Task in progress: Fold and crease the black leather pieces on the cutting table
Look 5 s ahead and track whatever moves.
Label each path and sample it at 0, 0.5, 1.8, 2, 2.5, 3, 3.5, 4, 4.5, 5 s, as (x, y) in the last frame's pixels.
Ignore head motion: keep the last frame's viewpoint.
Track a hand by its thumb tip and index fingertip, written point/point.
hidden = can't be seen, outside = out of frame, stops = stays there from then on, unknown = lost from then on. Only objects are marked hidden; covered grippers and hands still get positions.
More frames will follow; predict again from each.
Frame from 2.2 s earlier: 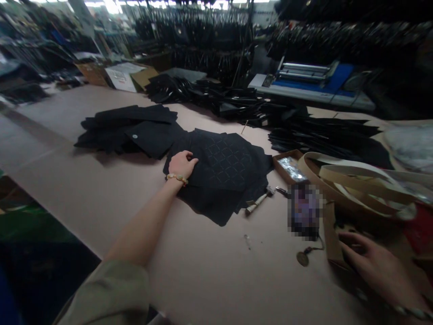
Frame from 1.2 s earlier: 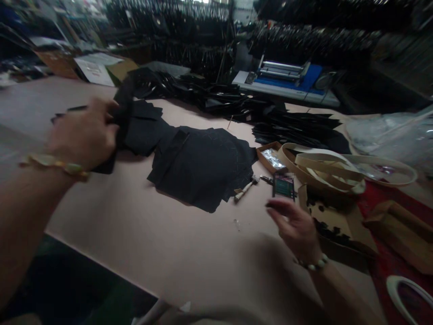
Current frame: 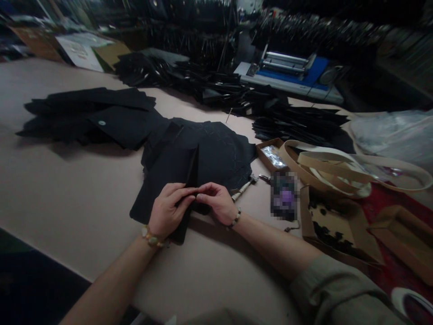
black leather piece: (168, 183) (170, 184) (177, 188) (177, 189) (179, 187) stops

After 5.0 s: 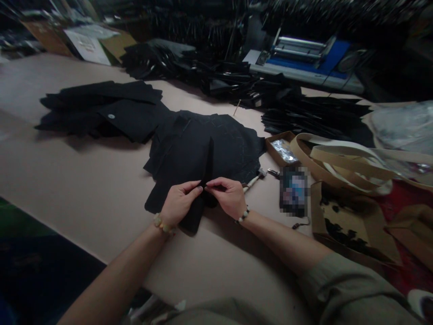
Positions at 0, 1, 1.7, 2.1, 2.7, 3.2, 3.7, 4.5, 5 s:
black leather piece: (185, 179) (187, 177) (188, 176) (189, 176) (185, 174) (186, 171) (190, 170) (190, 174) (189, 175)
left hand: (205, 187)/(205, 181) (205, 186)/(206, 184) (204, 186)/(206, 181) (205, 187)/(207, 183) (200, 195)/(207, 191) (198, 198)/(207, 192) (201, 195)/(199, 195) (198, 210)/(195, 209) (197, 208)/(196, 206)
right hand: (205, 187)/(205, 185) (205, 187)/(206, 184) (206, 187)/(206, 187) (205, 189)/(207, 188) (207, 192)/(203, 186) (208, 194)/(205, 196) (207, 192)/(208, 194) (201, 209)/(210, 208) (200, 210)/(201, 202)

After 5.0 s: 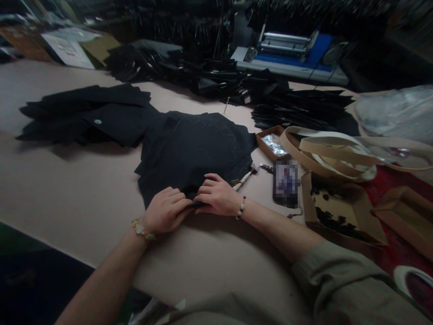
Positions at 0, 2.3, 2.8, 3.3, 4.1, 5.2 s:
black leather piece: (183, 125) (198, 157) (190, 158) (190, 161) (188, 161) (174, 156)
left hand: (191, 207)/(191, 205) (171, 148)/(163, 137) (169, 151)/(168, 146) (169, 150)/(163, 143) (170, 155)/(163, 146) (149, 179)/(156, 169)

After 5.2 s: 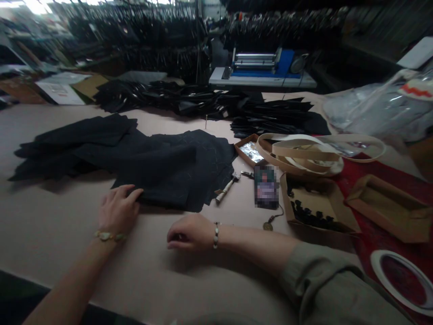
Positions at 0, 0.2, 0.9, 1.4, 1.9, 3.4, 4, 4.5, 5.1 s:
black leather piece: (156, 176) (155, 177) (153, 175) (129, 169) (86, 158) (152, 196) (153, 195) (156, 195) (151, 199)
right hand: (167, 250)/(170, 243) (167, 247)/(170, 240) (167, 246)/(170, 240) (168, 246)/(170, 241) (168, 239)/(168, 237) (184, 209)/(189, 207) (184, 204)/(189, 200) (188, 199)/(188, 199) (187, 212)/(183, 211)

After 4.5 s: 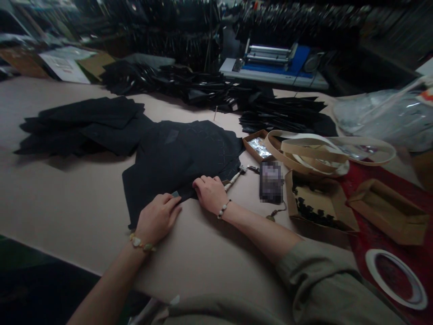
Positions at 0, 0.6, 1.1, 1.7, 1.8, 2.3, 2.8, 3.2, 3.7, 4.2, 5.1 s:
black leather piece: (164, 181) (159, 183) (155, 181) (156, 181) (156, 181) (156, 180) (156, 180) (156, 180) (156, 180) (156, 180) (162, 180)
left hand: (180, 205)/(181, 199) (169, 203)/(178, 195) (171, 198)/(172, 192) (171, 198)/(171, 192) (171, 197)/(171, 192) (171, 198)/(171, 192) (171, 198)/(171, 192) (171, 198)/(171, 192) (171, 198)/(171, 192) (171, 197)/(172, 192) (175, 184)/(168, 170)
right hand: (196, 187)/(195, 187) (196, 198)/(191, 197) (262, 204)/(256, 198) (270, 204)/(268, 194) (270, 204)/(267, 194) (271, 203)/(268, 194) (271, 203)/(268, 194) (271, 204)/(268, 195) (271, 203)/(268, 194) (271, 203)/(268, 194) (208, 202)/(205, 194)

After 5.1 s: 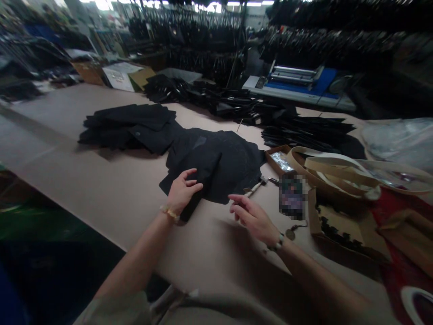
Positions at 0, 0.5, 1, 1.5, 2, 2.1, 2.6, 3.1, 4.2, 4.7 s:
black leather piece: (191, 181) (200, 180) (188, 141) (203, 182) (210, 180) (212, 179) (214, 180) (212, 176) stops
left hand: (203, 185)/(197, 172) (211, 189)/(209, 182) (176, 162)/(186, 148) (206, 191)/(210, 189) (213, 193)/(217, 190) (215, 194)/(218, 191) stops
right hand: (234, 206)/(229, 199) (219, 193)/(213, 188) (216, 198)/(214, 195) (220, 191)/(220, 188) (219, 193)/(217, 190) (220, 193)/(219, 190) (220, 195)/(222, 192) (216, 197)/(218, 194) stops

